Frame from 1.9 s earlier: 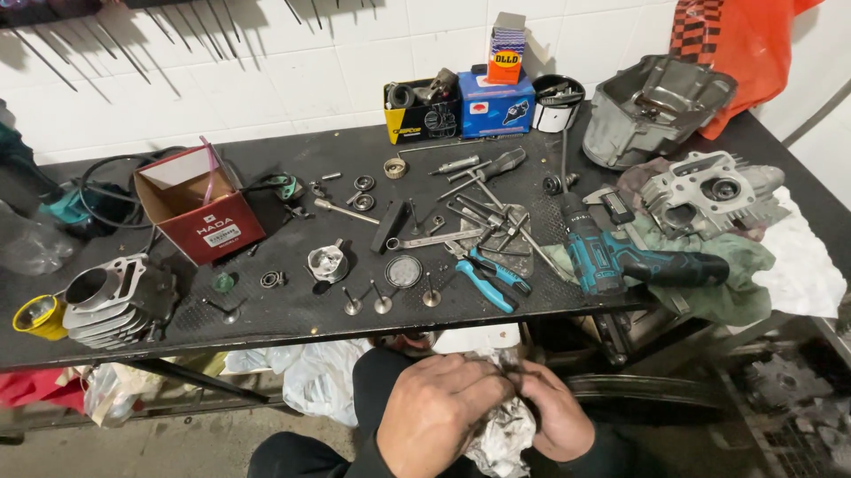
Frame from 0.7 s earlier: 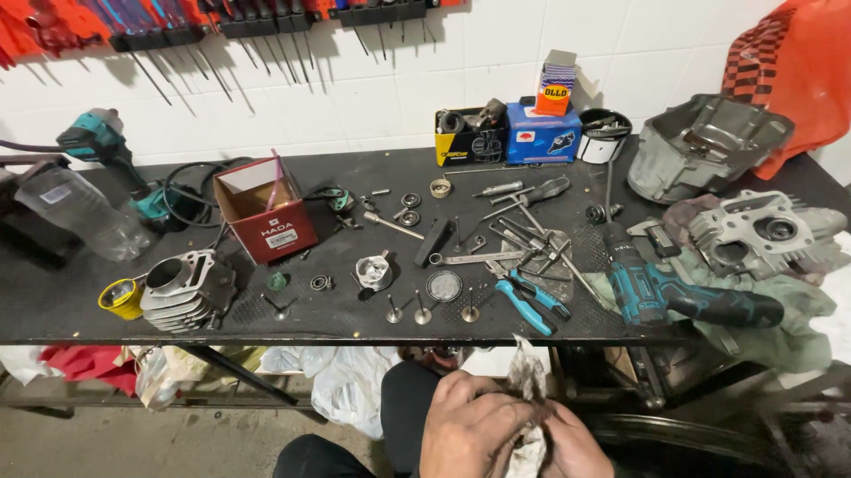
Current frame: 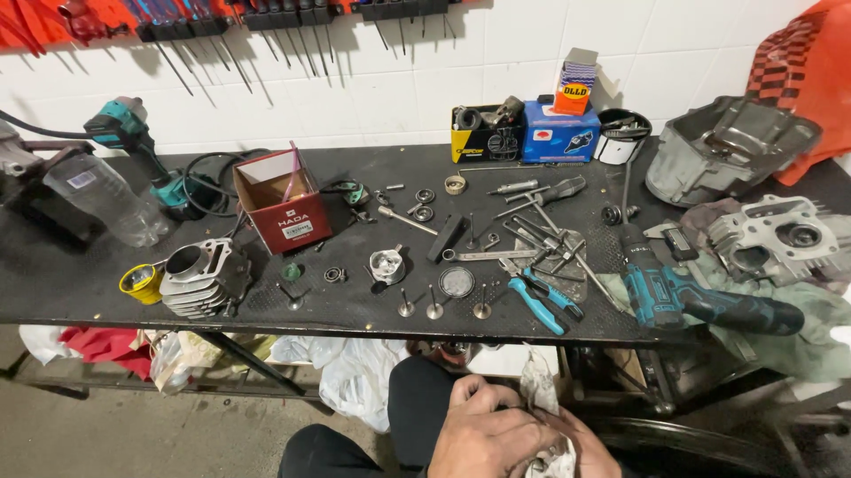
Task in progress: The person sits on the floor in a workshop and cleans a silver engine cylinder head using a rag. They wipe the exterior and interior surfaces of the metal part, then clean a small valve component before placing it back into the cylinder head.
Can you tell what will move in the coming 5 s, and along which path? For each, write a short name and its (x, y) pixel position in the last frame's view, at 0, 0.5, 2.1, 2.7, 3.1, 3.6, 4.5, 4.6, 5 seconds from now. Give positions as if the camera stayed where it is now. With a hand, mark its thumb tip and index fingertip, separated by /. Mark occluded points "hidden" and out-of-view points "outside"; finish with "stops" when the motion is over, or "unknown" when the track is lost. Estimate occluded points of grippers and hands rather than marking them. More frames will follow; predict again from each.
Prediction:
grease-stained white rag: (545, 432) (540, 425) (541, 429) (540, 401) (538, 413) (509, 459) (514, 466) (511, 462) (509, 459)
small steel engine valve: hidden hidden hidden hidden (506, 427) (500, 422) (496, 415) stops
left hand: (542, 457)/(551, 437) (541, 466)/(549, 454) outside/(545, 477) (479, 430)/(479, 427) (503, 430)/(505, 425) (498, 419)/(502, 411) (494, 414)/(499, 406) (485, 404)/(493, 396) (485, 407)/(495, 396)
right hand: (548, 426)/(530, 408) (544, 432)/(528, 415) (550, 460)/(527, 465) (547, 397)/(538, 368) (585, 394)/(528, 393) (530, 421)/(505, 424) (541, 416)/(514, 413) (539, 420)/(501, 417) (536, 428)/(510, 419)

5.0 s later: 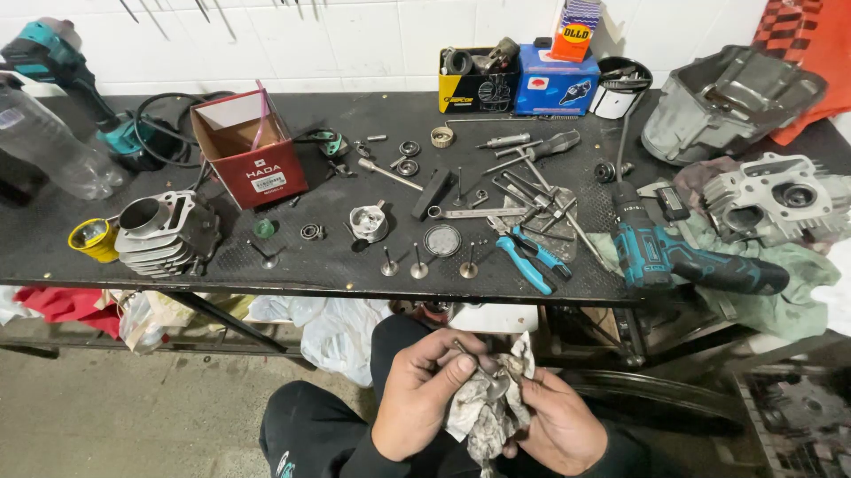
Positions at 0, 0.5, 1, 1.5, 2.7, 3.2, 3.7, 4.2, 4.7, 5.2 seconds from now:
grease-stained white rag: (491, 409) (499, 403) (508, 398) stops
small steel engine valve: (479, 366) (491, 387) stops
left hand: (469, 361)/(480, 350) (481, 384)/(489, 356) (487, 394)/(494, 373) (486, 395)/(493, 378) (483, 390)/(495, 358) (485, 391)/(498, 355) (489, 392)/(495, 365) (488, 391)/(496, 357) stops

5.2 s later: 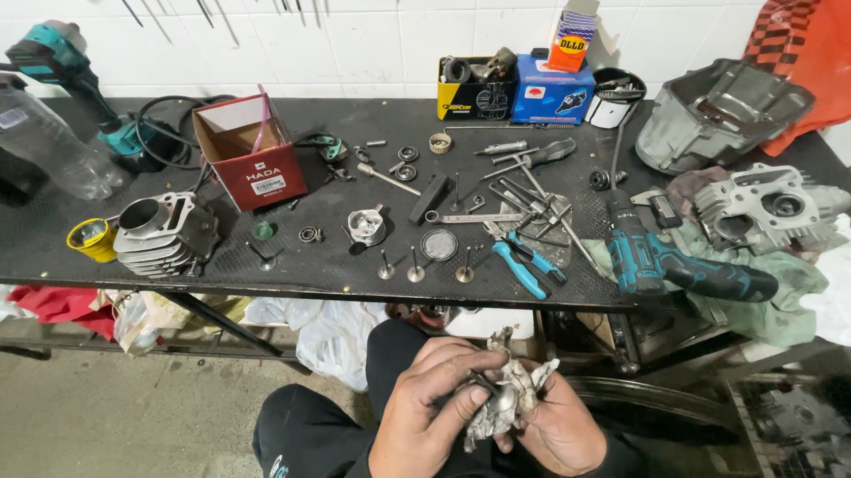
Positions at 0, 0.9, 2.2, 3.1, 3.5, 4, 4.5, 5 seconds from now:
grease-stained white rag: (508, 397) (513, 402) (515, 377) (506, 406) (516, 390) (501, 402) (506, 398) (509, 397)
small steel engine valve: (493, 393) (486, 403) (498, 405) (500, 408) (503, 419) (484, 410) (478, 416) (477, 418)
left hand: (486, 392)/(496, 359) (483, 402)/(502, 371) (500, 407)/(514, 397) (494, 400)/(500, 397) (504, 414)/(510, 416) (478, 404)/(481, 407) (472, 406)/(483, 409) (468, 410)/(481, 417)
right hand: (522, 394)/(493, 375) (504, 405)/(503, 360) (511, 396)/(497, 358) (515, 390)/(487, 368) (507, 395)/(489, 366) (519, 381)/(487, 364) (499, 413)/(488, 360) (497, 420)/(493, 362)

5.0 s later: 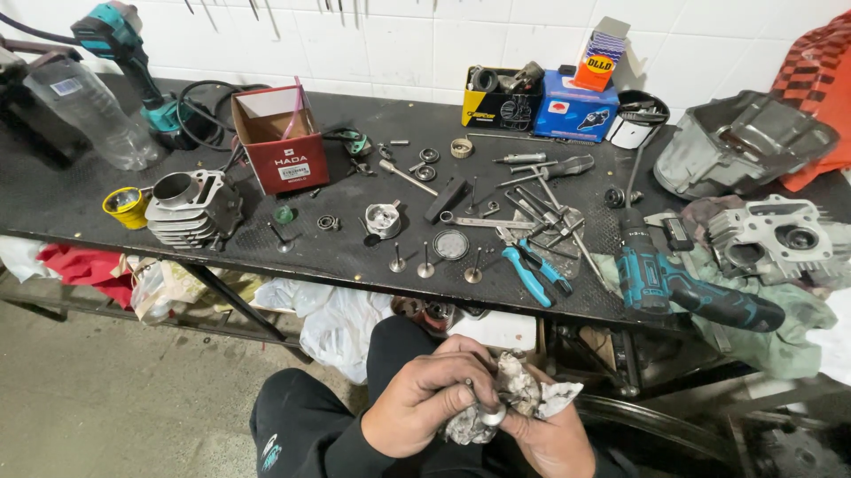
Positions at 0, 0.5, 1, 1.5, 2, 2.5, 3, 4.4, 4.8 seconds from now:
grease-stained white rag: (513, 396) (516, 398) (524, 398) (524, 401) (524, 401) (523, 401) (517, 409) (468, 384) (471, 405)
small steel engine valve: (484, 405) (485, 407) (486, 408) (484, 403) (484, 402) (485, 404) (484, 399) hidden (491, 373)
left hand: (476, 396)/(487, 405) (476, 392)/(482, 405) (484, 410)/(492, 397) (487, 409)/(496, 392) (484, 407)/(498, 392) (482, 405)/(501, 395) (481, 399)/(496, 387) (452, 405)/(447, 356) (452, 411)/(466, 397)
right hand: (500, 416)/(500, 361) (501, 420)/(503, 360) (500, 422)/(507, 378) (502, 424)/(510, 377) (502, 426)/(509, 377) (503, 429)/(514, 378) (568, 404)/(532, 372) (476, 390)/(460, 375) (484, 392)/(463, 383)

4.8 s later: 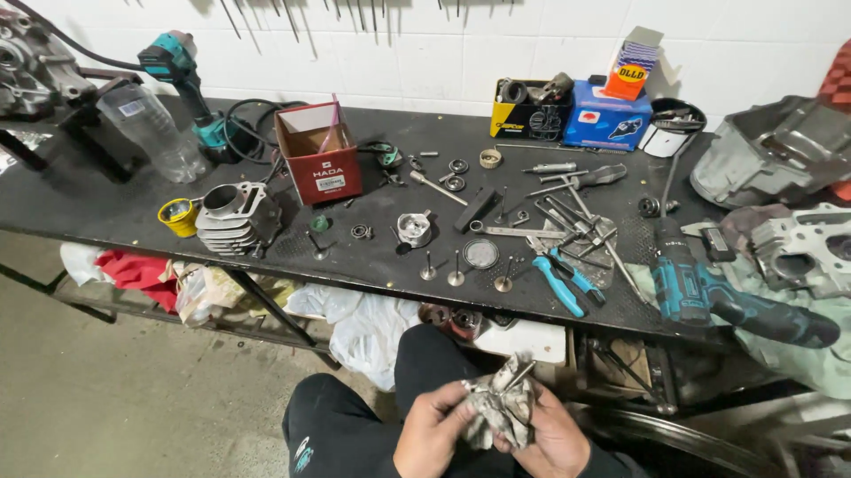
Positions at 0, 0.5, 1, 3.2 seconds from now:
grease-stained white rag: (500, 406) (493, 403) (482, 395) (555, 153)
small steel engine valve: (520, 376) (509, 372) (502, 382) (344, 379)
left hand: (481, 411)/(495, 398) (461, 405)/(440, 403) (466, 407)/(468, 401) (342, 401)/(332, 368)
right hand: (512, 394)/(491, 385) (508, 391)/(495, 374) (487, 394)/(486, 379) (546, 226)/(530, 194)

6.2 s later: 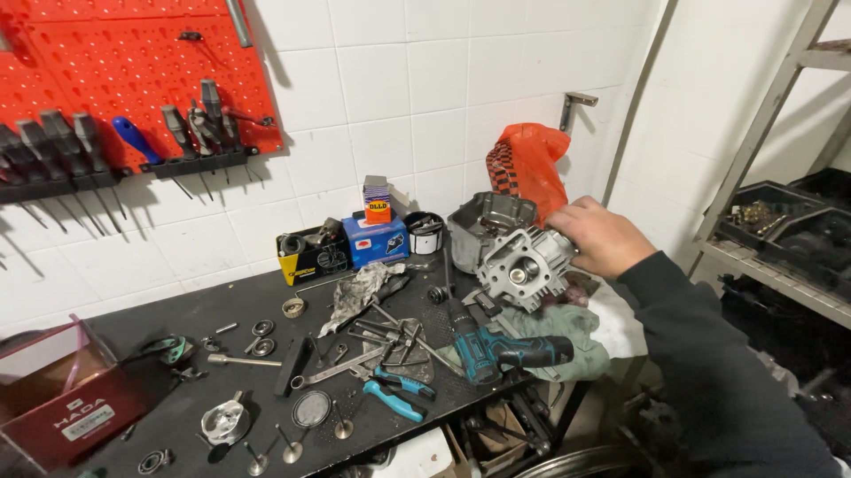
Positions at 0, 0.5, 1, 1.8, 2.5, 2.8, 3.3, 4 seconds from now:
silver engine cylinder head: (527, 266) outside outside outside outside outside outside outside
right hand: (578, 255)/(548, 226) outside/(354, 416) outside outside outside outside outside outside

